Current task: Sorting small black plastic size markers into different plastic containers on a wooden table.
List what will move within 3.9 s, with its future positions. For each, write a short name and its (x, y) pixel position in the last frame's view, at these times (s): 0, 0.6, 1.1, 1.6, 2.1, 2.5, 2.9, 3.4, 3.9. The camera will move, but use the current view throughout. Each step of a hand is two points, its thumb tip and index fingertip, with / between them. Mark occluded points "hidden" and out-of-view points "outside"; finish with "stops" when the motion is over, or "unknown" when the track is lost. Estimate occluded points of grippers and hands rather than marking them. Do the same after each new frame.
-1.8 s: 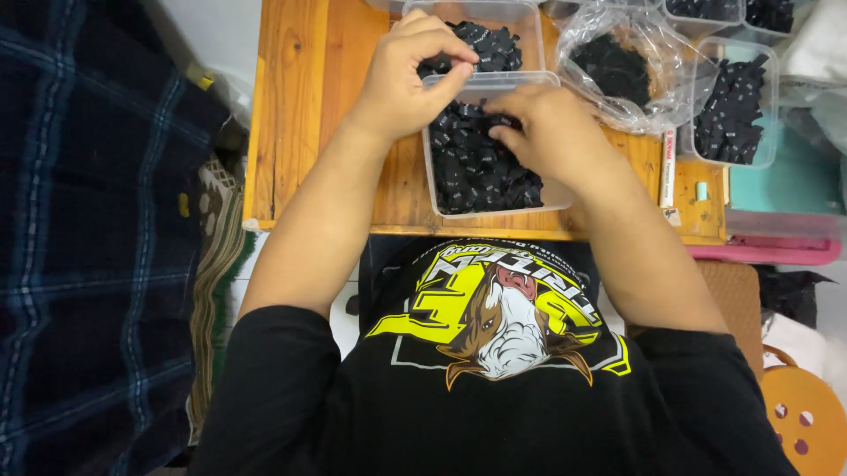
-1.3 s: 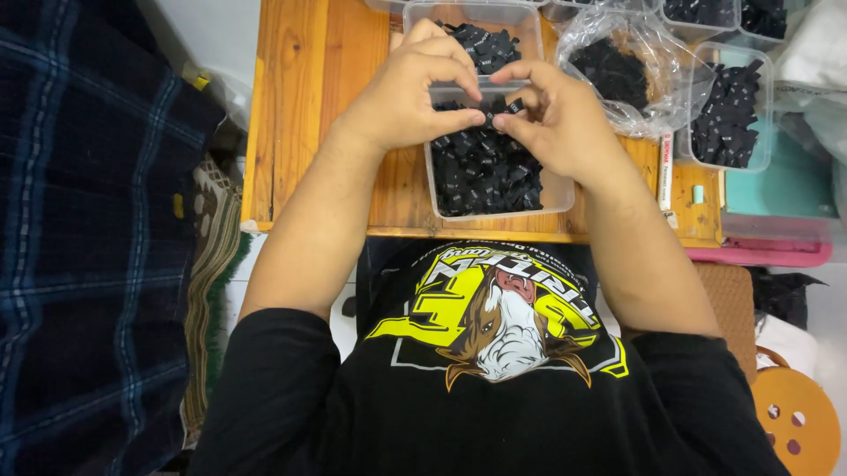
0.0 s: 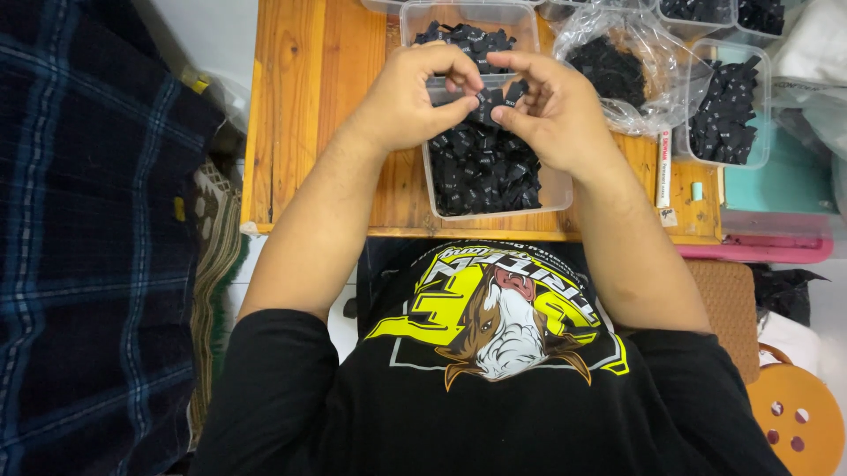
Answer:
small black size marker: (484, 106) (496, 96) (491, 96) (489, 89) (489, 94) (466, 50) hidden hidden hidden
small black size marker: hidden hidden hidden hidden hidden (502, 123) (499, 104) (496, 109) (492, 96)
left hand: (475, 100)/(478, 90) (487, 74)/(482, 77) (484, 92)/(478, 91) (480, 81)/(472, 84) (483, 89)/(477, 86) (470, 57)/(462, 54) (493, 99)/(484, 94) (493, 104)/(487, 105) (487, 87)/(477, 86)
right hand: (491, 116)/(489, 60) (507, 99)/(519, 30) (504, 91)/(502, 63) (500, 110)/(497, 72) (498, 106)/(500, 103) (496, 130)/(507, 108) (502, 110)/(527, 91) (492, 118)/(512, 83) (494, 117)/(498, 72)

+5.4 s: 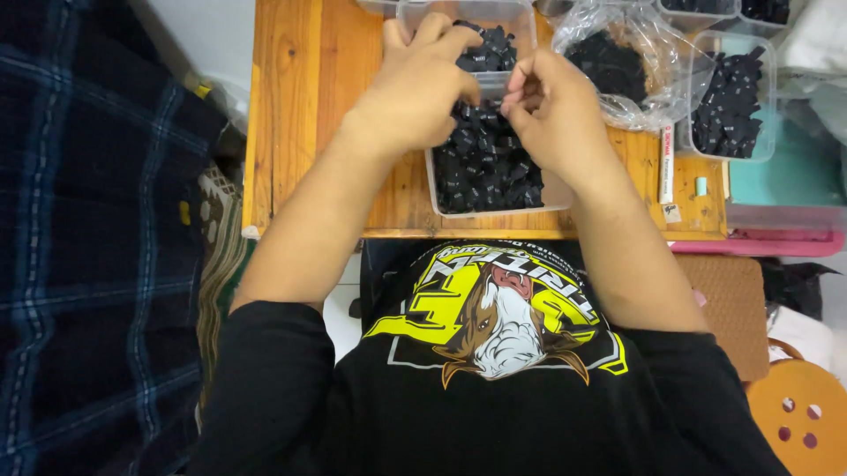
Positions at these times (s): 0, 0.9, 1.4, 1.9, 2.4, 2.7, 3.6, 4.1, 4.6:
small black size marker: hidden (492, 87) (498, 96) (488, 66) hidden hidden hidden hidden hidden
small black size marker: hidden hidden hidden hidden hidden hidden (509, 105) (508, 91) (476, 52)
left hand: (436, 115)/(471, 112) (481, 88)/(479, 89) (476, 107)/(490, 98) (484, 66)/(474, 67) (482, 52)/(487, 34) (487, 60)/(493, 57) (497, 100)/(496, 100) (495, 94)/(490, 90) (482, 56)/(471, 56)
right hand: (509, 102)/(514, 96) (499, 110)/(521, 91) (495, 110)/(520, 84) (519, 81)/(526, 52) (505, 132)/(512, 114) (512, 122)/(513, 124) (506, 114)/(507, 104) (522, 90)/(519, 87) (519, 107)/(523, 87)

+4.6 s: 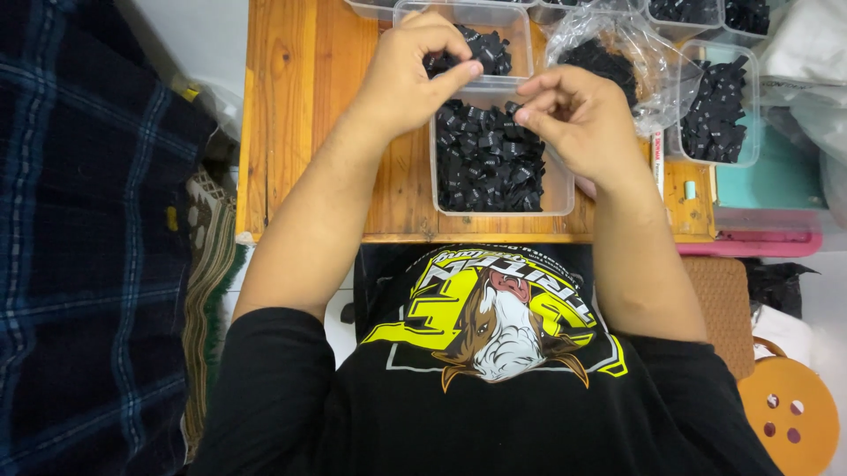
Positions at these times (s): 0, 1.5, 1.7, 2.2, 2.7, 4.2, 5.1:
left hand: (479, 65)/(469, 65) (496, 119)/(493, 107) (495, 110)/(489, 112) (473, 64)/(480, 26) (470, 106)/(470, 114) (463, 33)/(461, 36) (502, 112)/(498, 99)
right hand: (516, 115)/(520, 95) (497, 120)/(512, 95) (498, 123)/(513, 91) (507, 117)/(509, 108) (502, 153)/(518, 140) (517, 110)/(517, 80) (503, 126)/(504, 98)

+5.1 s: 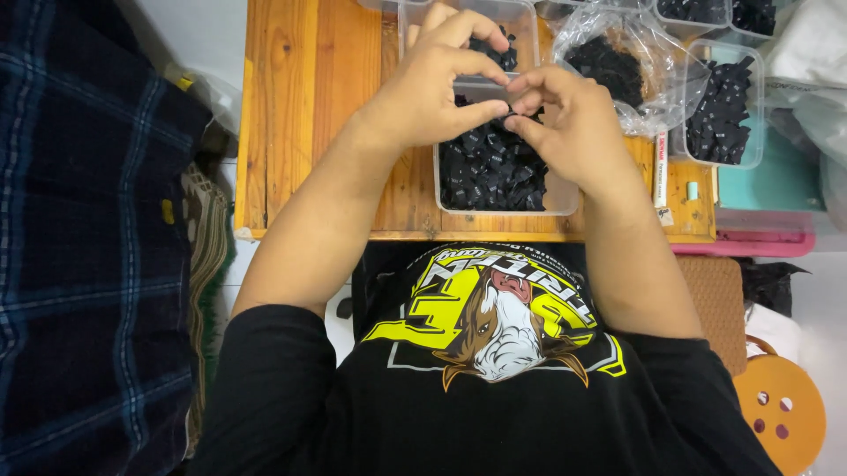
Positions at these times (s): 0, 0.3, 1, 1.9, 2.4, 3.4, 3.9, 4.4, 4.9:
small black size marker: hidden hidden hidden hidden (503, 111) (502, 113) (503, 115) (495, 66) hidden
left hand: (508, 108)/(504, 94) (509, 105)/(501, 109) (477, 43)/(480, 6) (485, 52)/(491, 42) (496, 110)/(489, 108) (496, 115)/(494, 108) (500, 118)/(499, 113) (490, 62)/(486, 63) (491, 48)/(491, 14)
right hand: (508, 122)/(509, 93) (504, 116)/(526, 87) (512, 124)/(508, 110) (480, 139)/(494, 143) (500, 122)/(509, 119) (499, 129)/(506, 115) (493, 130)/(511, 129) (504, 124)/(503, 112) (471, 160)/(486, 134)

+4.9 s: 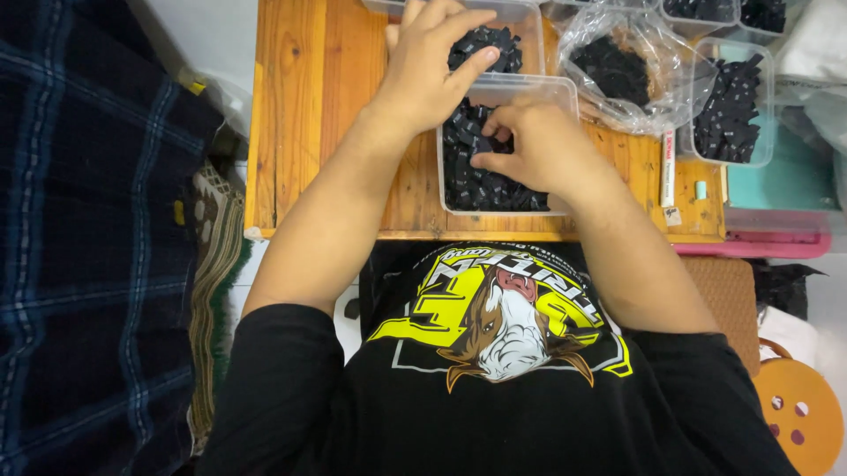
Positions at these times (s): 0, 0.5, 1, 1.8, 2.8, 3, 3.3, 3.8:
left hand: (493, 52)/(493, 17) (495, 63)/(498, 50) (498, 98)/(509, 80) (489, 71)/(500, 53) (488, 63)/(497, 43) (482, 64)/(495, 54) (454, 112)/(474, 105) (473, 108)/(465, 118)
right hand: (474, 163)/(489, 136) (488, 135)/(490, 143) (500, 112)/(506, 88) (506, 105)/(513, 73) (508, 97)/(516, 72) (508, 102)/(511, 74) (514, 101)/(514, 76) (505, 108)/(504, 79)

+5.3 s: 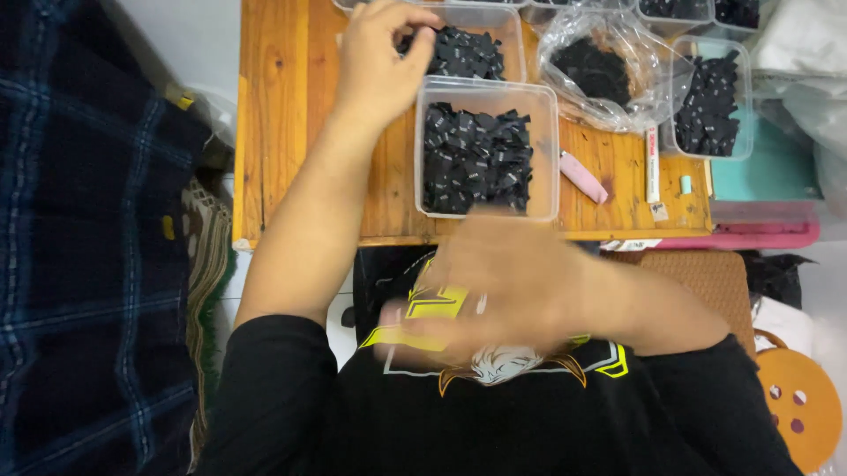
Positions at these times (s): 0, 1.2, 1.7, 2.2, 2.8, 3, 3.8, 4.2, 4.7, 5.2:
small black size marker: hidden hidden (483, 119) (487, 106) (493, 98) (493, 98) (488, 92) (468, 65) (466, 45) (467, 38)
left hand: (425, 31)/(439, 26) (433, 81)/(455, 86) (471, 127)/(484, 105) (478, 112)/(482, 105) (482, 103)/(476, 104) (482, 105)/(476, 108) (480, 99)/(469, 100) (469, 69)/(462, 67) (464, 47)/(462, 52) (463, 40)/(466, 43)
right hand: (383, 332)/(481, 346) (481, 157)/(481, 150) (490, 118)/(484, 115) (492, 108)/(487, 107) (490, 111)/(491, 110) (494, 107)/(490, 110) (500, 127)/(489, 118) (492, 116)/(492, 122) (481, 127)/(478, 128) (479, 132)/(478, 134)

